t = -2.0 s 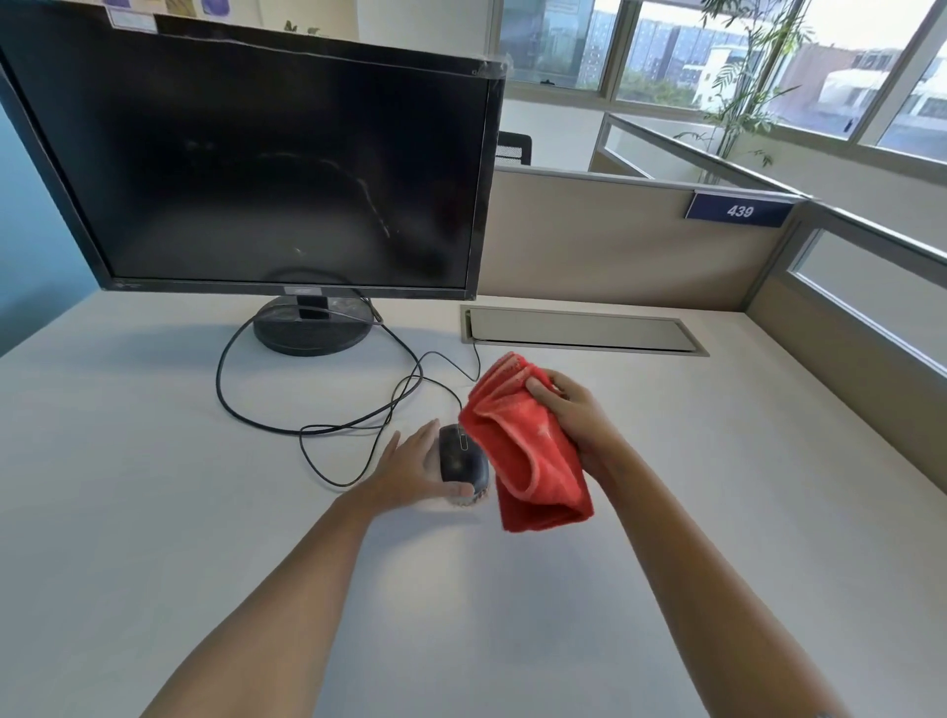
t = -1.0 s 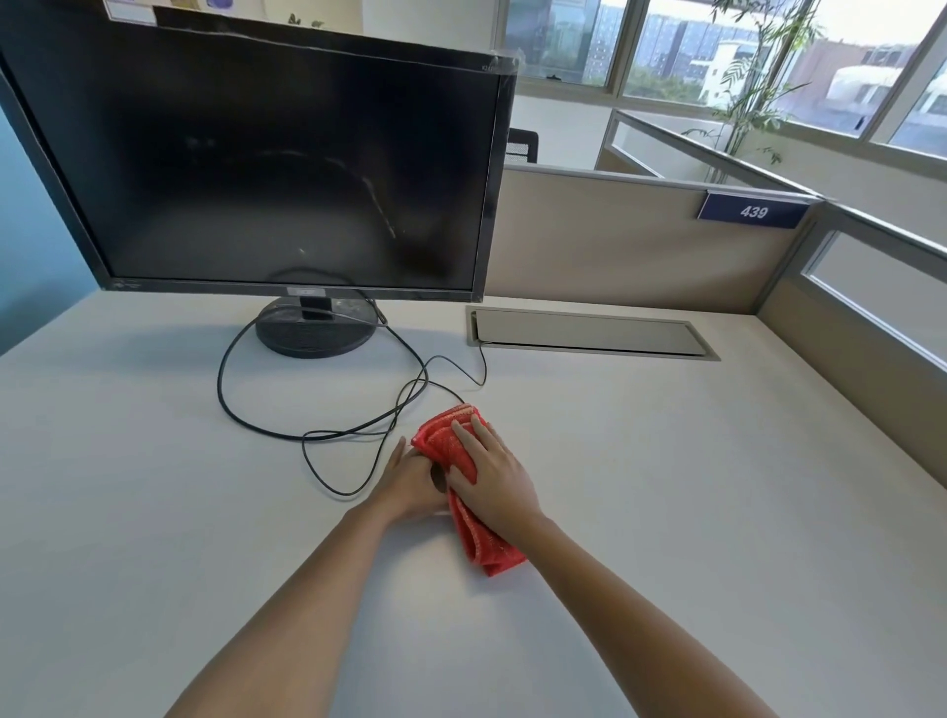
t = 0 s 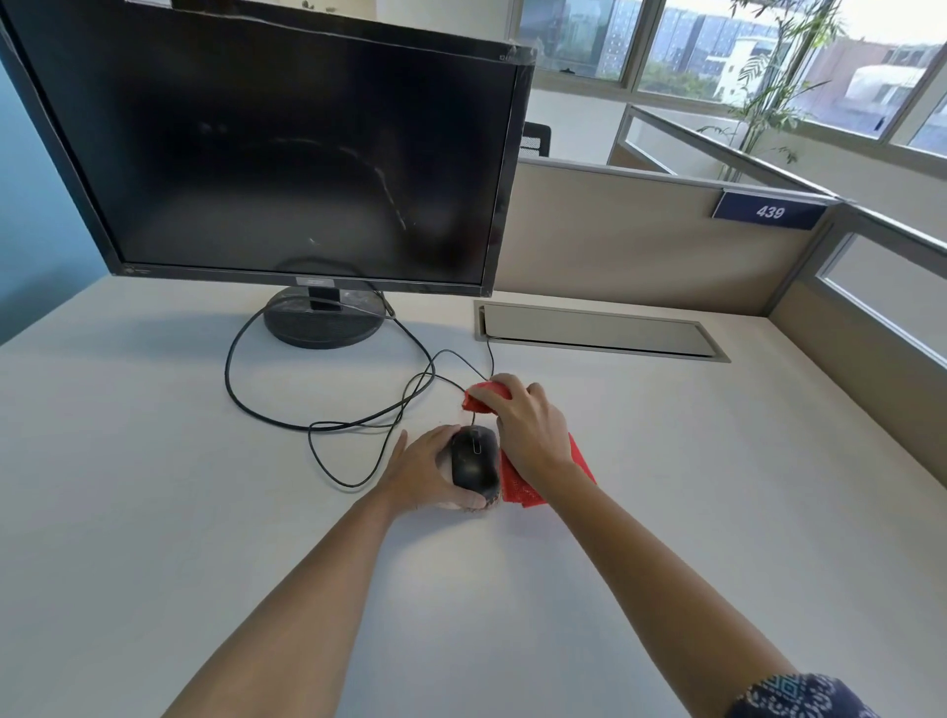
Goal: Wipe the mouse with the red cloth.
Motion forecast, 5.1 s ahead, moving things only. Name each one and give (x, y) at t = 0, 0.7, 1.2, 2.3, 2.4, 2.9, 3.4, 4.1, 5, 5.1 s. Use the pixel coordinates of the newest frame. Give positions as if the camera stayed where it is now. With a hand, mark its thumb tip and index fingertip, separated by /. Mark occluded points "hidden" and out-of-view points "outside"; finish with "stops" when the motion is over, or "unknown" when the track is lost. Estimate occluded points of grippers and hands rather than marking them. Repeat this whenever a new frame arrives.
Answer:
red cloth: (524, 456) (551, 445) (547, 438) (544, 480) (546, 486) (531, 456) (519, 456) (520, 463) (522, 502) (520, 505)
black wired mouse: (473, 460) (475, 465) (475, 464) (475, 463) (475, 464) (474, 464) (470, 466) (468, 466) (468, 478) (468, 479)
left hand: (489, 500)/(477, 434) (487, 498)/(474, 436) (488, 500)/(471, 434) (486, 499)/(470, 427) (487, 499)/(471, 428) (487, 499)/(471, 434) (489, 499)/(433, 392) (488, 498)/(438, 396) (475, 393)/(490, 419) (474, 399)/(489, 419)
right hand: (497, 414)/(476, 386) (495, 429)/(473, 419) (490, 426)/(466, 413) (505, 443)/(479, 427) (505, 450)/(480, 432) (486, 419)/(469, 413) (461, 442)/(443, 435) (464, 439)/(450, 426) (479, 467)/(463, 436) (478, 462)/(463, 435)

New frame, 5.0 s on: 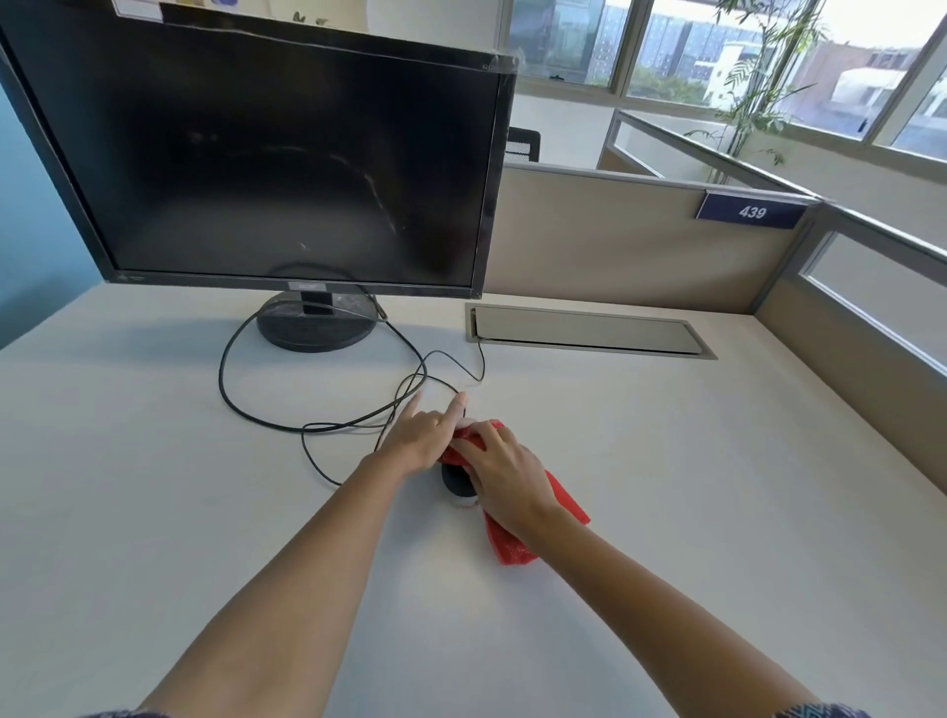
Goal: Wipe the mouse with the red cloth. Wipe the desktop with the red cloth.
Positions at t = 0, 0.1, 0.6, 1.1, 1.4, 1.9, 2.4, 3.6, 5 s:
red cloth: (512, 497) (510, 500) (507, 504) (549, 518) (570, 461) (551, 450) (543, 442) (373, 511) (436, 452)
black wired mouse: (459, 475) (459, 476) (458, 477) (464, 461) (467, 461) (467, 461) (432, 445) (306, 447) (306, 449)
left hand: (464, 392)/(480, 418) (464, 397)/(480, 417) (447, 407)/(467, 418) (451, 412)/(460, 415) (482, 476)/(465, 410) (480, 507)/(461, 414) (440, 489)/(427, 399) (307, 495)/(310, 405) (294, 505)/(289, 464)
right hand: (469, 463)/(453, 434) (469, 459)/(454, 433) (475, 482)/(460, 460) (531, 493)/(509, 469) (561, 420)/(561, 392) (544, 409)/(546, 383) (542, 401)/(545, 373) (326, 481)/(351, 442) (399, 445)/(411, 416)

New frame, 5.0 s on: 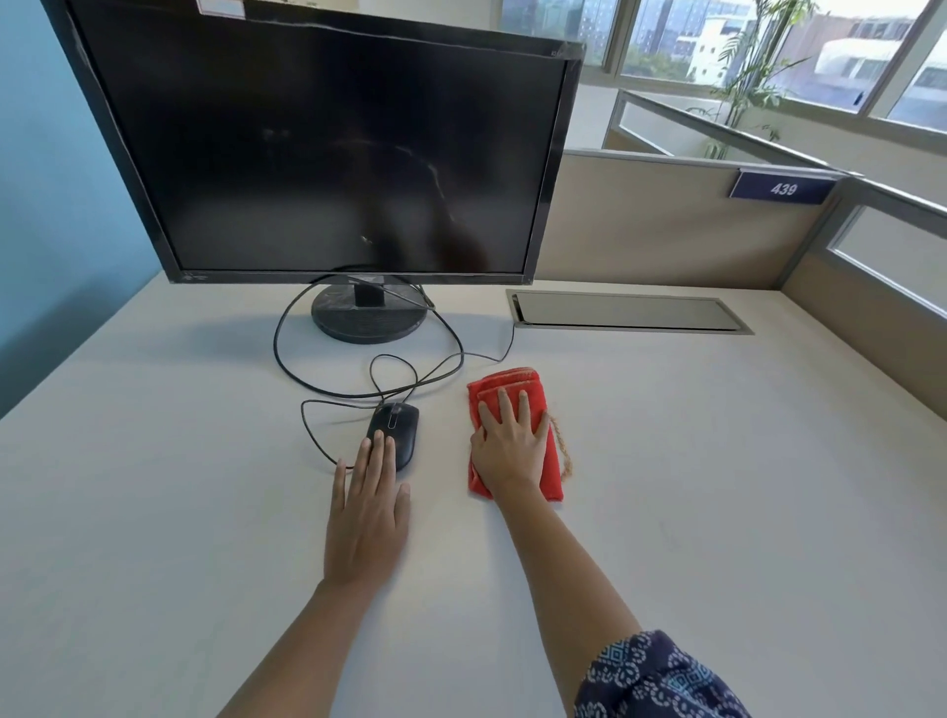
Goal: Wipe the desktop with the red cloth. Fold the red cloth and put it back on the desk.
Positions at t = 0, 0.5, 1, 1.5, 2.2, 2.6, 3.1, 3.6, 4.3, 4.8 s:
red cloth: (513, 434) (592, 452) (724, 540) outside outside outside outside outside (750, 552) (670, 440)
left hand: (399, 488)/(383, 451) (403, 491)/(389, 453) (516, 579)/(495, 521) outside/(657, 646) outside/(687, 689) outside/(677, 683) outside/(681, 681) outside/(743, 688) (733, 520)/(686, 477) (644, 401)/(657, 410)
right hand: (479, 428)/(484, 400) (566, 438)/(575, 415) (694, 524)/(702, 496) (895, 707)/(898, 661) outside outside outside outside (823, 510)/(745, 506) (693, 414)/(688, 411)

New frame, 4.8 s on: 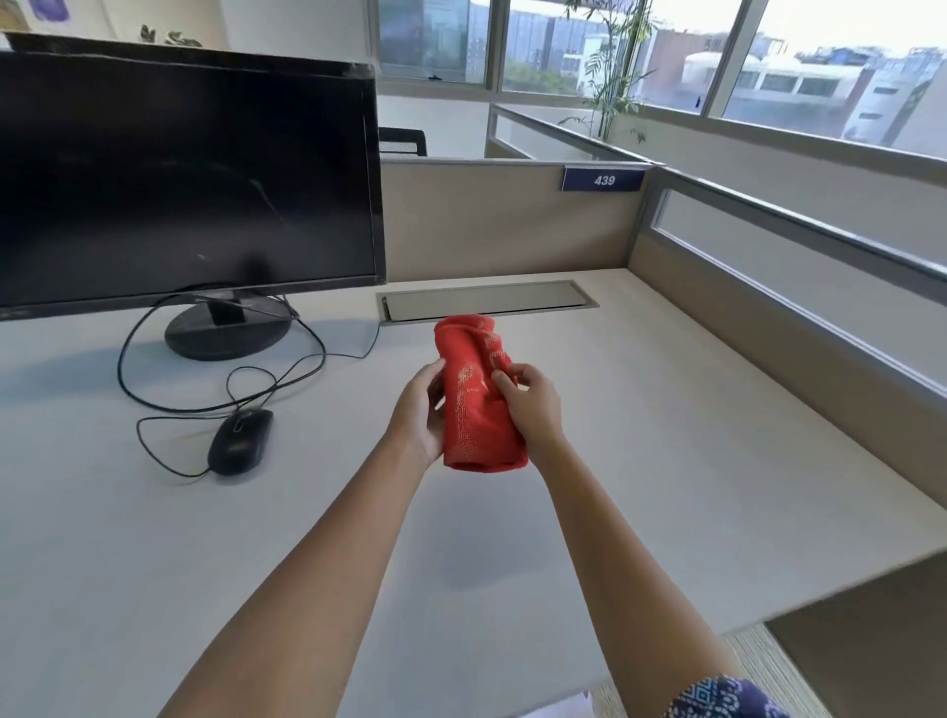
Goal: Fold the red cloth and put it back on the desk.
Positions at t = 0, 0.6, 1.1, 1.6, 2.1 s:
red cloth: (478, 395) (505, 327) (525, 350) (530, 339) (514, 348)
left hand: (448, 364)/(458, 371) (477, 308)/(504, 318) (493, 338)/(463, 329) (497, 320)/(481, 300) (502, 332)/(487, 315)
right hand: (495, 370)/(498, 370) (532, 285)/(529, 288) (553, 323)/(550, 324) (557, 302)/(566, 293) (522, 328)/(525, 312)

